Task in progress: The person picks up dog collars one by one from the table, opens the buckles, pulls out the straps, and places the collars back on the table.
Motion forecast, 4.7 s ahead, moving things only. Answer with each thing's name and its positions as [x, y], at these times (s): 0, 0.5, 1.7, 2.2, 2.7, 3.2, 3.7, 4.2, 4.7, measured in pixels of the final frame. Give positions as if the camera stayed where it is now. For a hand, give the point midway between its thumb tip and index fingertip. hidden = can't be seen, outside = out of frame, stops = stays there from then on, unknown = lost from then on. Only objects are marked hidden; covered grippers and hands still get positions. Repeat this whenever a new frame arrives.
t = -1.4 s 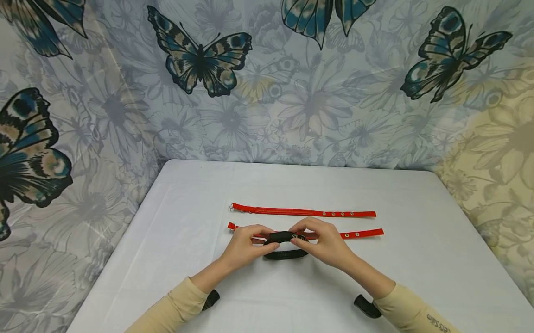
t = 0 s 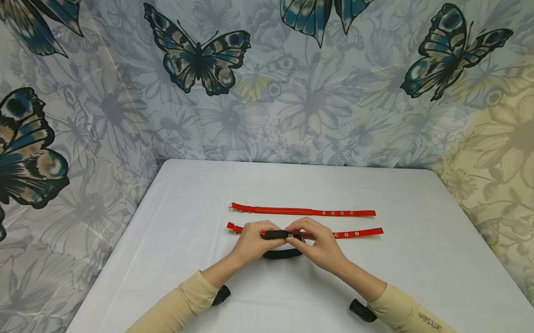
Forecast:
left hand: [294, 240] [294, 241] [285, 237] stops

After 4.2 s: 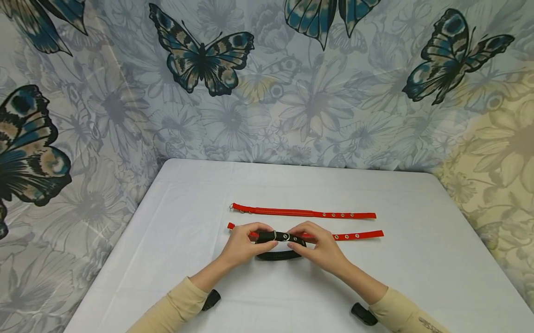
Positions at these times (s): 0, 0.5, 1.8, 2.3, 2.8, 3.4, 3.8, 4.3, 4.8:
left hand: [282, 240] [282, 240] [279, 239] [280, 240] [279, 242] [278, 241] [275, 239] [265, 239] [255, 239]
right hand: [296, 242] [294, 241] [298, 241] [292, 240] [292, 241] [300, 241] [304, 242] [315, 241] [332, 240]

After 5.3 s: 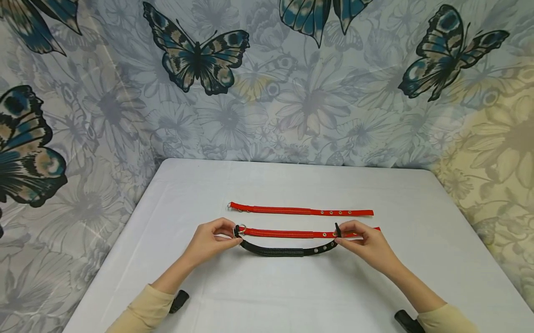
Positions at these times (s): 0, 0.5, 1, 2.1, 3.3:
black dog collar: [289, 252] [298, 250] stops
left hand: [246, 238] [252, 243] [252, 244] [249, 252] [248, 253]
right hand: [346, 238] [364, 239] [368, 243] [367, 255] [367, 257]

